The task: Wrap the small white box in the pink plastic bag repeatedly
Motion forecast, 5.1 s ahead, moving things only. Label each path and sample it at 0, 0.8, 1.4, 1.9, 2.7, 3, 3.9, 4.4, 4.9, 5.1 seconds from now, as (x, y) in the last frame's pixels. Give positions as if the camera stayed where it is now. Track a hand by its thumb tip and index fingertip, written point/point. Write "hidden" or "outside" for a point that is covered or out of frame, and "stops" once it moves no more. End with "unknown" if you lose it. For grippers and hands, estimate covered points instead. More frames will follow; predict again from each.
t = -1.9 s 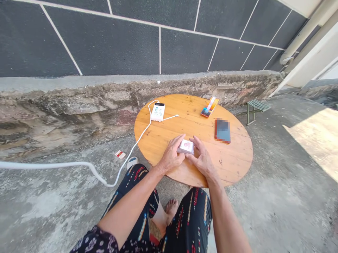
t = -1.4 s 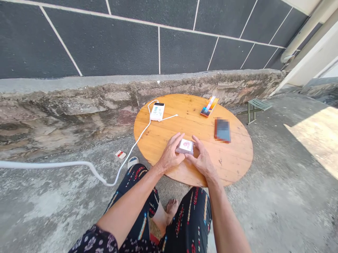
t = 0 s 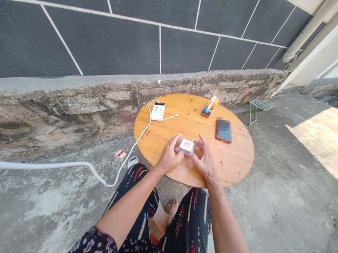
right hand: (190, 153)/(200, 135) (188, 154)/(198, 136) (187, 154)/(194, 138) (187, 155)/(195, 137) (194, 151)/(198, 138) (192, 152)/(196, 139) (188, 145)/(187, 145) (190, 138)/(189, 141) (195, 130)/(193, 133) (196, 125)/(194, 128)

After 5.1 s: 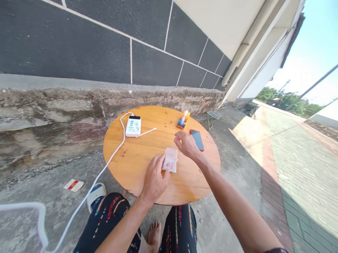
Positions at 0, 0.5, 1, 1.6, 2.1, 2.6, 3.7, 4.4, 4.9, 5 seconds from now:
pink plastic bag: (171, 159) (172, 154) (173, 154) (175, 156) (176, 160) (178, 159) (171, 154) (171, 160) stops
left hand: (165, 170)/(167, 155) (168, 173)/(169, 156) (168, 174)/(171, 160) (169, 172)/(170, 162) (159, 164)/(160, 161) (180, 155)/(176, 153) (155, 142)/(155, 146) (156, 171)/(157, 179) (163, 148)/(169, 145) (165, 145)/(171, 143)
right hand: (177, 140)/(175, 143) (181, 132)/(179, 135) unknown

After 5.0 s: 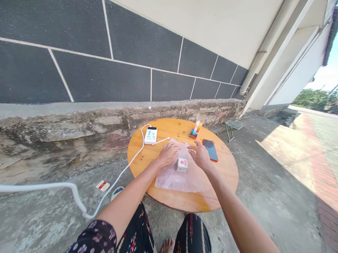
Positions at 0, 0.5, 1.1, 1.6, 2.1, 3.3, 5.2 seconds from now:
smartphone in red case: (211, 150) (208, 149) (214, 156) (224, 215) outside outside hidden
left hand: (176, 152)/(182, 151) (174, 152)/(175, 147) (172, 148)/(172, 142) (212, 213)/(228, 223) (214, 227)/(241, 252) (198, 229)/(219, 237) unknown
right hand: (191, 151)/(188, 149) (208, 149)/(210, 147) (214, 164)/(223, 159) (224, 238)/(241, 219) outside outside unknown

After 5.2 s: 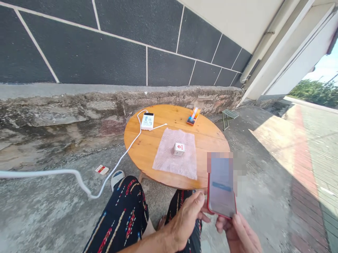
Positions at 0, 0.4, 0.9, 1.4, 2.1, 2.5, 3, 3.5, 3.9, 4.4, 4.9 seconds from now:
small white box with red logo: (179, 149) (179, 149) (179, 149) (179, 149) (179, 149) (179, 149) (201, 151) (209, 158) stops
smartphone in red case: hidden (213, 145) (207, 142) stops

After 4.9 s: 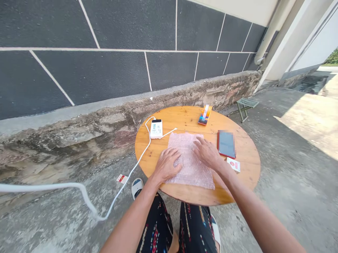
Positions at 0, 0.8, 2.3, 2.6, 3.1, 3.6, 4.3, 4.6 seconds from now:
small white box with red logo: (233, 165) (232, 167) (186, 156) (188, 155) (188, 155) (189, 154) (189, 167) (188, 167)
pink plastic bag: (189, 160) (188, 160) (188, 160) (187, 158) (188, 149) (188, 148) (191, 156) (188, 157)
left hand: (181, 164)/(183, 154) (175, 160)/(178, 155) (175, 162)/(179, 158) (173, 160)/(177, 155) (183, 162)/(182, 159) (186, 152)/(185, 153) (183, 164)/(184, 163) (165, 167)/(165, 163)
right hand: (194, 149)/(194, 146) (236, 170)/(230, 156) (194, 164)/(188, 152) (197, 184)/(192, 179) (199, 159)/(197, 161) (197, 151)/(198, 152) (197, 172)/(190, 166) (197, 171)/(190, 167)

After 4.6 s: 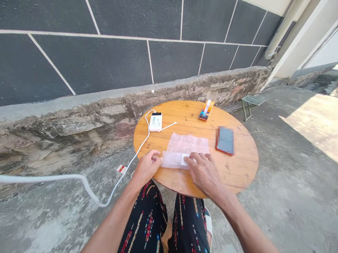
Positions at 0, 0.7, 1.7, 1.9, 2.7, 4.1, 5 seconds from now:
pink plastic bag: (186, 151) (188, 150) (190, 150) (190, 150) (192, 150) (191, 149) (194, 149)
left hand: (162, 159)/(162, 155) (175, 159)/(172, 162) (179, 159)/(178, 161) (176, 157)/(175, 162) (178, 158)/(178, 160) (181, 157)/(179, 160) (183, 161)/(185, 157)

